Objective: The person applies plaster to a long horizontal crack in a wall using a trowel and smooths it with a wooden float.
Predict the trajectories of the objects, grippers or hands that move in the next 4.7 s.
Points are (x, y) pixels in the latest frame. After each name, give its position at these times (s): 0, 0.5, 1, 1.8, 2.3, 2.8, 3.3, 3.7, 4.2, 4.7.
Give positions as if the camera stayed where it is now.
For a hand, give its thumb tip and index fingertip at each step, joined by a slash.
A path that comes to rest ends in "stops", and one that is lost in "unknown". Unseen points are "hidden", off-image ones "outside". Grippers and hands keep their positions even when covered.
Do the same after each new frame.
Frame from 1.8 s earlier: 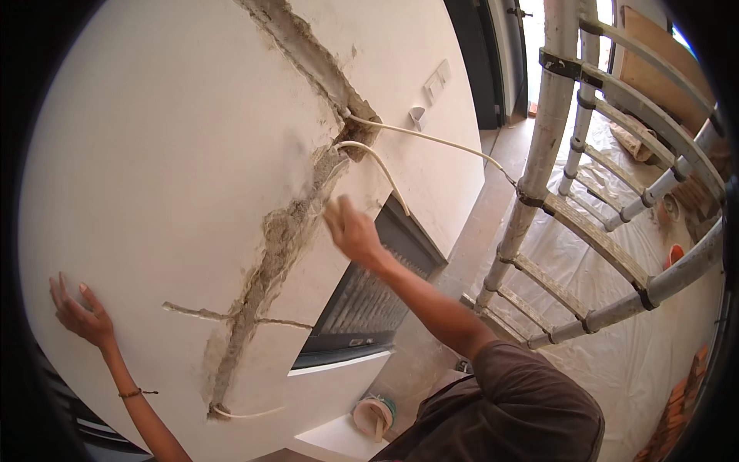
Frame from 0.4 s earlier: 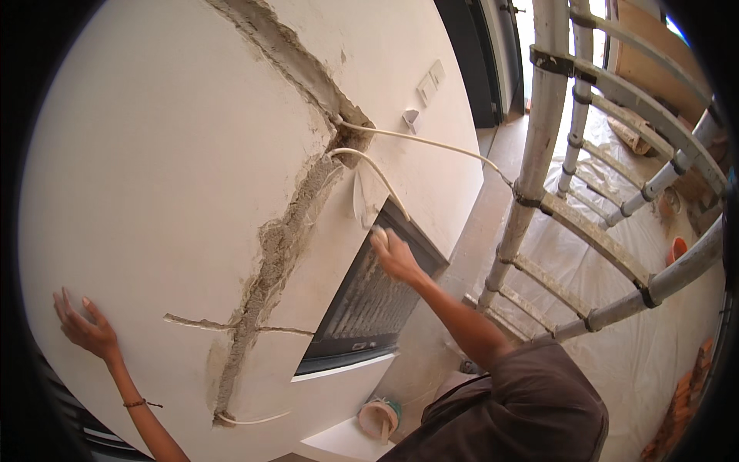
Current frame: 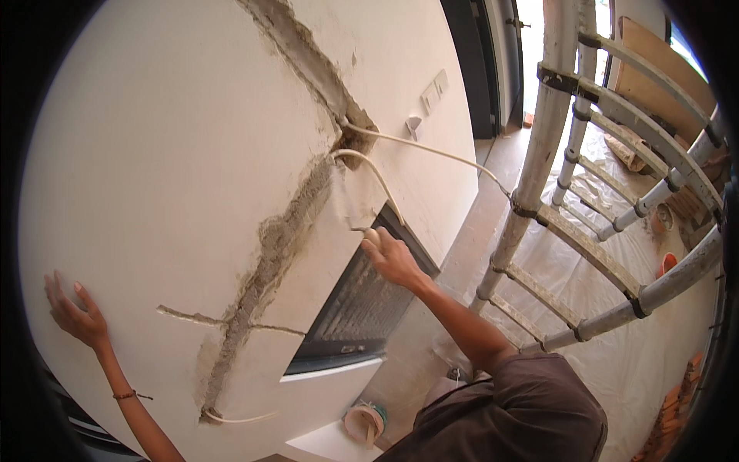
metal trowel with wooden handle: (345, 210) (339, 220) (383, 176) (348, 187) (359, 198) (367, 205) (367, 203) (344, 239) (358, 222) (314, 303)
right hand: (364, 242)/(374, 240) (364, 250)/(374, 247) (363, 206)/(366, 210) (335, 212)/(340, 216) (347, 225)/(351, 225) (364, 233)/(369, 234) (367, 227)/(373, 231) (348, 268)/(354, 265) (348, 262)/(355, 259) (332, 317)/(338, 311)

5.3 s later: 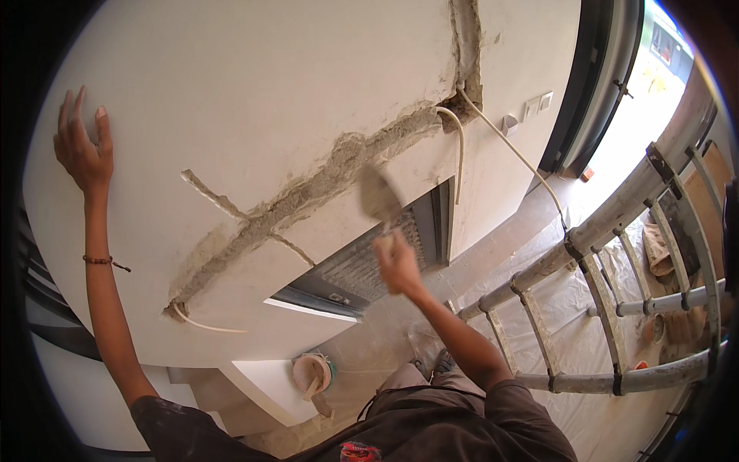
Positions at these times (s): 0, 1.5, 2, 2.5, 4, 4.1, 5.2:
metal trowel with wooden handle: (382, 208) (429, 292) (438, 338) (466, 373) (351, 235) (355, 233) (342, 208)
right hand: (370, 244)/(380, 239) (426, 314)/(431, 310) (448, 356)/(454, 351) (457, 398)/(466, 391) (353, 264)/(362, 259) (355, 268)/(363, 264) (339, 227)/(344, 231)

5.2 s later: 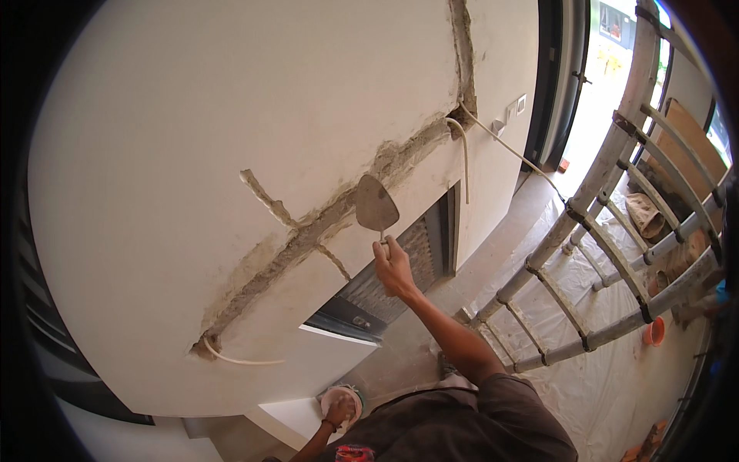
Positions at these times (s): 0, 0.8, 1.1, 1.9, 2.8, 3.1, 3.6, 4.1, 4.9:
metal trowel with wooden handle: (379, 217) (395, 197) (378, 209) (341, 241) (353, 237) (340, 245) (369, 227) (353, 237) (346, 248)
left hand: (348, 397)/(352, 396) (346, 390)/(352, 395) (348, 394)/(352, 401) (343, 414)/(345, 418) (335, 416)/(336, 418) (342, 408)/(347, 409) (337, 415)/(342, 417) (332, 422)/(333, 427) (331, 430)/(333, 435)
right hand: (380, 235)/(382, 239) (380, 227)/(382, 232) (364, 245)/(369, 246) (334, 262)/(338, 261) (349, 257)/(351, 264) (338, 267)/(343, 269) (355, 254)/(357, 261) (335, 270)/(341, 270) (326, 290)/(333, 286)

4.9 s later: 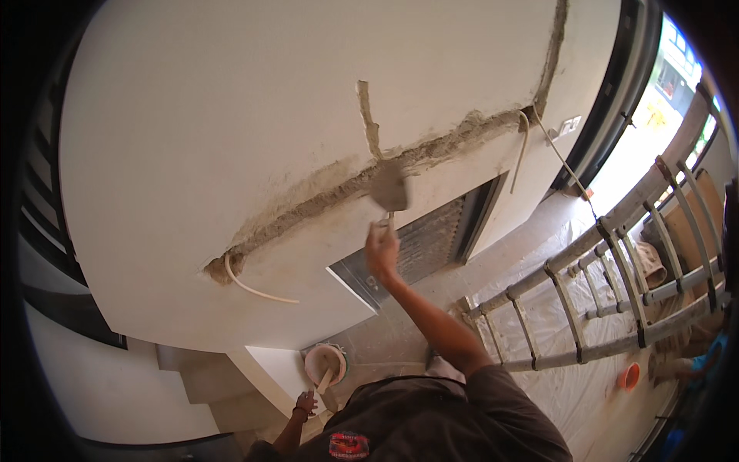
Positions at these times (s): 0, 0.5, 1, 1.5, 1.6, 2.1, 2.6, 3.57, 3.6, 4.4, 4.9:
metal trowel with wooden handle: (390, 200) (414, 338) (459, 270) (505, 181) (514, 149) (510, 121) (517, 123) (527, 114) (524, 115) (470, 142) (460, 144)
left hand: (313, 391)/(313, 397) (340, 397)/(340, 395) (326, 376)/(324, 374) (123, 152)/(117, 134) (124, 76)/(112, 57) (147, 24)/outside (155, 20)/outside (145, 26)/(144, 1) stops
right hand: (360, 237)/(366, 235) (427, 348)/(429, 344) (465, 299)/(464, 300) (500, 198)/(496, 208) (507, 166)/(501, 175) (496, 138)/(492, 146) (501, 137)/(494, 145) (516, 123)/(509, 128) (510, 126)/(503, 130) (465, 157)/(463, 157) (454, 164)/(450, 168)

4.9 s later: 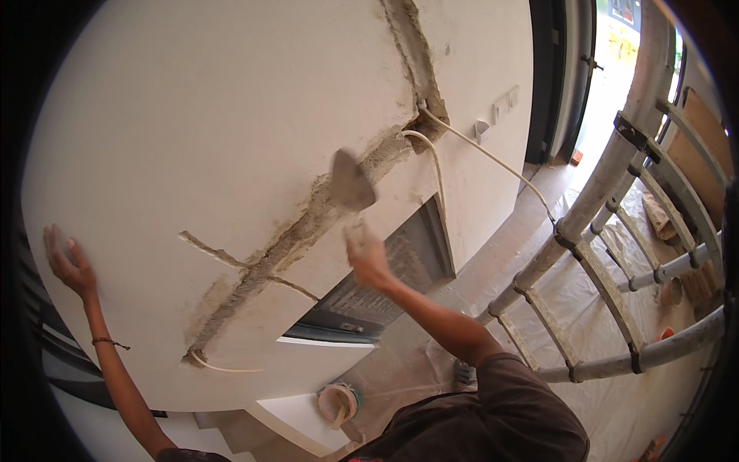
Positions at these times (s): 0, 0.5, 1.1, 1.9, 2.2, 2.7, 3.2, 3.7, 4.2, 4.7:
metal trowel with wooden handle: (354, 196) (363, 184) (343, 211) (307, 248) (328, 221) (275, 279) (290, 274) (286, 263) (288, 275) (278, 295)
left hand: (67, 236)/(56, 223) (67, 234)/(56, 220) (68, 229)/(57, 215) (74, 225)/(59, 212) stops
right hand: (347, 224)/(352, 225) (344, 223)/(352, 216) (328, 244)/(334, 246) (302, 272)/(308, 274) (304, 260)/(309, 257) (279, 293)/(286, 296) (278, 307)/(287, 301) (280, 296)/(288, 298) (297, 302)/(300, 298) (282, 296)/(286, 287)

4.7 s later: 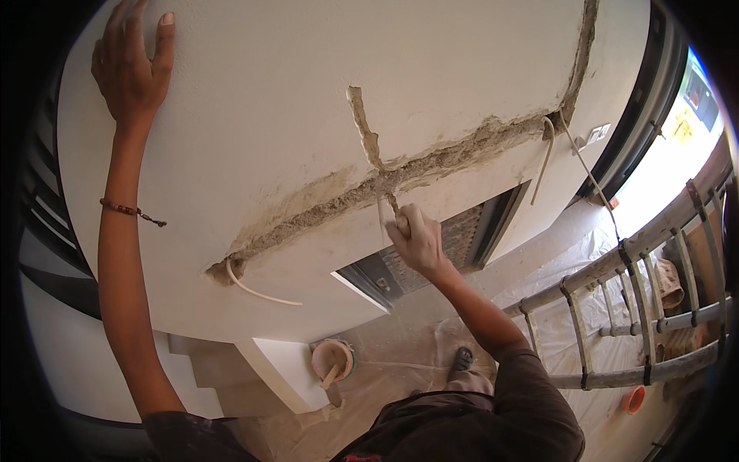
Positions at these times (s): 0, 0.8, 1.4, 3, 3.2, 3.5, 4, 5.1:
metal trowel with wooden handle: (385, 219) (371, 202) (378, 182) (382, 201) (334, 219) (351, 216) (288, 305) (344, 207)
right hand: (388, 222)/(399, 212) (385, 213)/(396, 211) (395, 210)/(405, 208) (347, 230)/(353, 229) (316, 244)/(324, 242) (315, 241)/(325, 241) (298, 323)/(301, 315) (377, 230)/(374, 209)

